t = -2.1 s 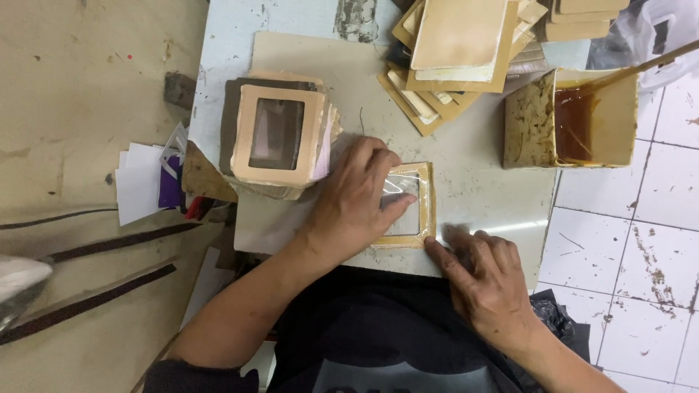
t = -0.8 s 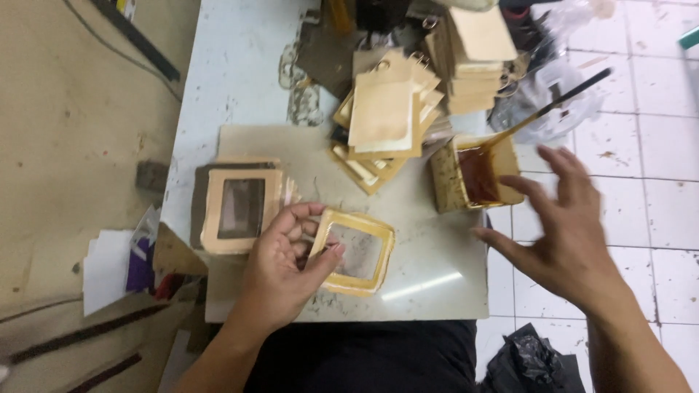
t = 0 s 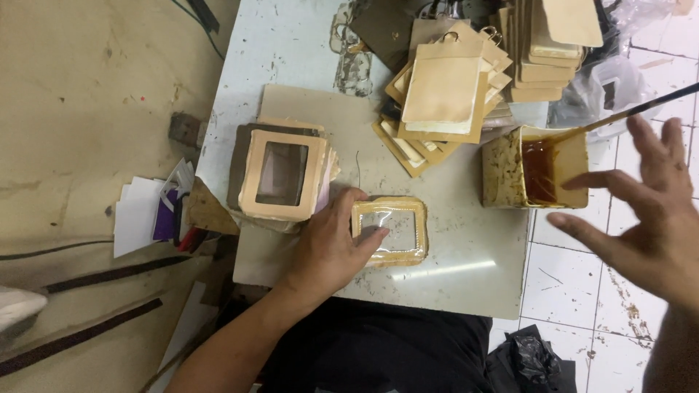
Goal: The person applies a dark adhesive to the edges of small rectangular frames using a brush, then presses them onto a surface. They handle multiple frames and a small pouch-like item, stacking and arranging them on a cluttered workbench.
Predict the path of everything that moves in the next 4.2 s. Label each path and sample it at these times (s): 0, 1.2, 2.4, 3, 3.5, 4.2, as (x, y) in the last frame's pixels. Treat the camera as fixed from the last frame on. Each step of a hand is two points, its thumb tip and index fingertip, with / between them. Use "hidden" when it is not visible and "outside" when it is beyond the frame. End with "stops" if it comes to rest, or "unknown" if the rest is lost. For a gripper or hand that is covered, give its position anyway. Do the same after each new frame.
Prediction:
left hand: (386, 233)/(365, 203) (380, 233)/(365, 202) (392, 233)/(354, 171) (391, 233)/(368, 194) stops
right hand: (557, 220)/(575, 186) (445, 256)/(422, 246) (520, 217)/(531, 166) (478, 255)/(463, 234) (438, 223)/(415, 204) (443, 260)/(421, 236)

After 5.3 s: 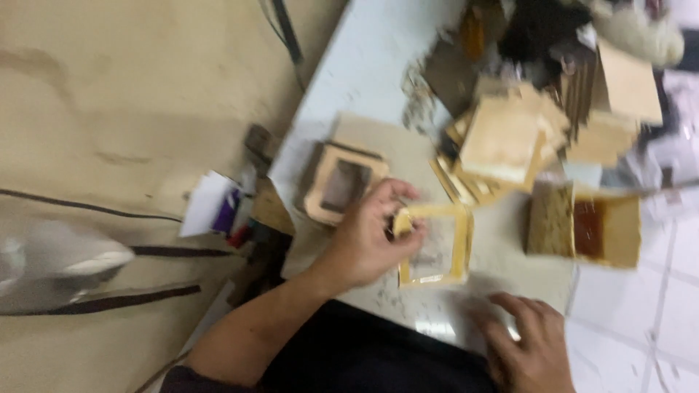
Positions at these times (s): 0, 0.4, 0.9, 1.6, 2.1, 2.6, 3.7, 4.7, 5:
tan frame with clear window: (434, 246) (354, 75) (365, 106) stops
tan frame with clear window: (344, 186) (344, 186) (344, 186) (360, 216) (463, 336) (433, 294) stops
left hand: (424, 230)/(418, 205) (341, 77)/(330, 58) (347, 98)/(348, 107) (362, 201)/(352, 193) (443, 326)/(468, 291) (446, 282)/(447, 254) (445, 281)/(442, 262) stops
right hand: (490, 337)/(486, 323) (477, 295)/(490, 261) (474, 308)/(491, 271) (580, 304)/(604, 246) (598, 316)/(604, 275) (536, 347)/(519, 322) (482, 319)/(464, 287) (465, 359)/(448, 333) (473, 367)/(452, 344)

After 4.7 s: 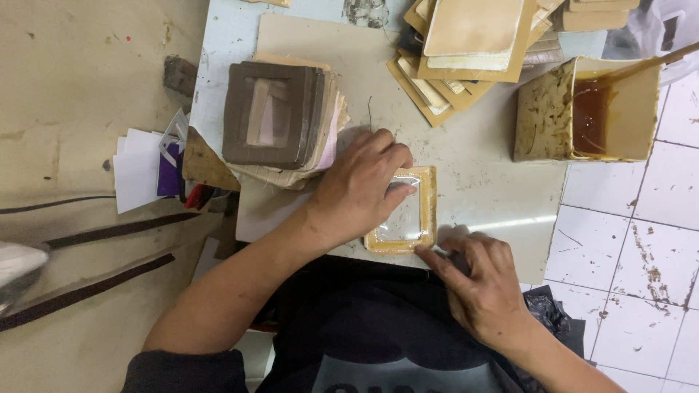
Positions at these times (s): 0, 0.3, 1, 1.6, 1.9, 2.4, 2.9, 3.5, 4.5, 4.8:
tan frame with clear window: (401, 210) (400, 210) (401, 215) (413, 199) (413, 199) (409, 201) (408, 200) (412, 196) (407, 183) (406, 183)
left hand: (412, 193)/(404, 172) (411, 192)/(404, 170) (401, 187)/(394, 180) (403, 190)/(394, 158) (409, 192)/(393, 164) (396, 194)/(388, 161) (397, 192)/(390, 164) (402, 189)/(389, 176) (402, 179)/(383, 138) (403, 181)/(382, 140)
right hand: (443, 269)/(423, 247) (453, 276)/(428, 258) (598, 240)/(593, 235) (582, 180)/(596, 118) (611, 239)/(626, 225) (471, 190)/(444, 172) (471, 207)/(446, 188) (466, 248)/(452, 221) (630, 187)/(645, 147) (509, 218)/(491, 187)

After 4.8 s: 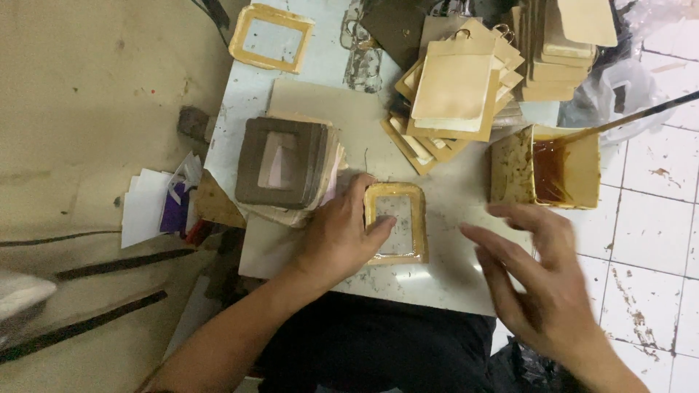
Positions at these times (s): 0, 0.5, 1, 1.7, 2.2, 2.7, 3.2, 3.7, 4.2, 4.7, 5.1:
tan frame with clear window: (395, 223) (394, 223) (394, 224) (394, 221) (393, 216) (353, 49) (350, 61) stops
dark brown frame with clear window: (277, 162) (277, 162) (277, 162) (277, 162) (277, 162) (277, 162) (277, 162) (277, 162) (296, 171) (344, 256) (460, 347)
left hand: (392, 220)/(374, 184) (385, 222)/(370, 185) (387, 221)/(372, 186) (391, 219)/(375, 186) (386, 215)/(373, 170) (340, 33)/outside (284, 4)/(281, 26) (313, 133)/(313, 108) (304, 151)/(300, 136) (277, 271)/(284, 226) (375, 283)/(406, 256)
right hand: (484, 253)/(467, 227) (445, 219)/(418, 203) (446, 243)/(419, 221) (442, 280)/(424, 249) (443, 286)/(420, 258) (444, 248)/(446, 220) (441, 257)/(448, 226) (437, 261)/(445, 231) (581, 222)/(648, 170) (539, 232)/(561, 165) (534, 229)/(552, 167)

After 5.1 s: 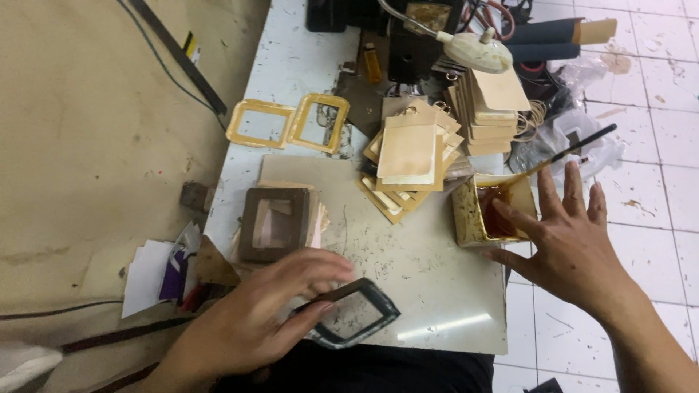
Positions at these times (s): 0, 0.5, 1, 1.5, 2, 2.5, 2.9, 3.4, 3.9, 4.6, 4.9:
dark brown frame with clear window: (349, 314) (363, 286) (362, 278) (360, 274) (358, 273) (360, 270) (362, 273) (362, 275) (361, 276) (397, 289) (401, 289)
left hand: (331, 307)/(354, 279) (365, 258)/(377, 247) (377, 267)/(379, 243) (377, 273)/(376, 251) (372, 269)/(374, 250) (373, 266)/(376, 251) (377, 273)/(378, 243) (377, 273)/(377, 242) (377, 273)/(373, 249) (387, 304)/(390, 301) (387, 309)/(392, 304)
right hand: (489, 256)/(492, 200) (487, 252)/(490, 195) (519, 258)/(527, 234) (414, 263)/(396, 247) (413, 261)/(391, 247) (422, 308)/(397, 287) (419, 329)/(398, 310) (422, 327)/(412, 294) (419, 331)/(417, 294) (419, 292)/(448, 236) (423, 286)/(452, 232)

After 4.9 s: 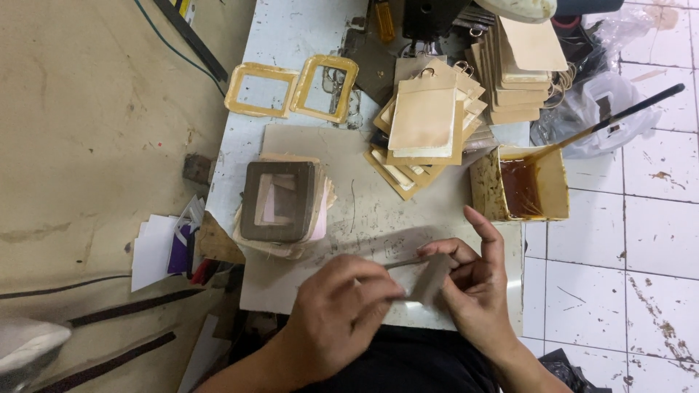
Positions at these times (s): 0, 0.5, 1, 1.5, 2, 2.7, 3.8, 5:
dark brown frame with clear window: (410, 279) (379, 233) (382, 256) (412, 269) (399, 260) (414, 254) (384, 233) (375, 226)
left hand: (394, 295)/(400, 291) (406, 271)/(400, 243) (406, 267)/(401, 249) (404, 270)/(408, 257) (399, 263)/(405, 248) (402, 257)/(403, 247) (395, 246)/(394, 242) (392, 246)/(389, 241)
right hand: (433, 268)/(468, 210) (424, 262)/(457, 201) (416, 267)/(480, 225) (422, 255)/(473, 193) (421, 251)/(464, 198) (421, 245)/(450, 194) (411, 252)/(462, 209) (425, 258)/(467, 230)

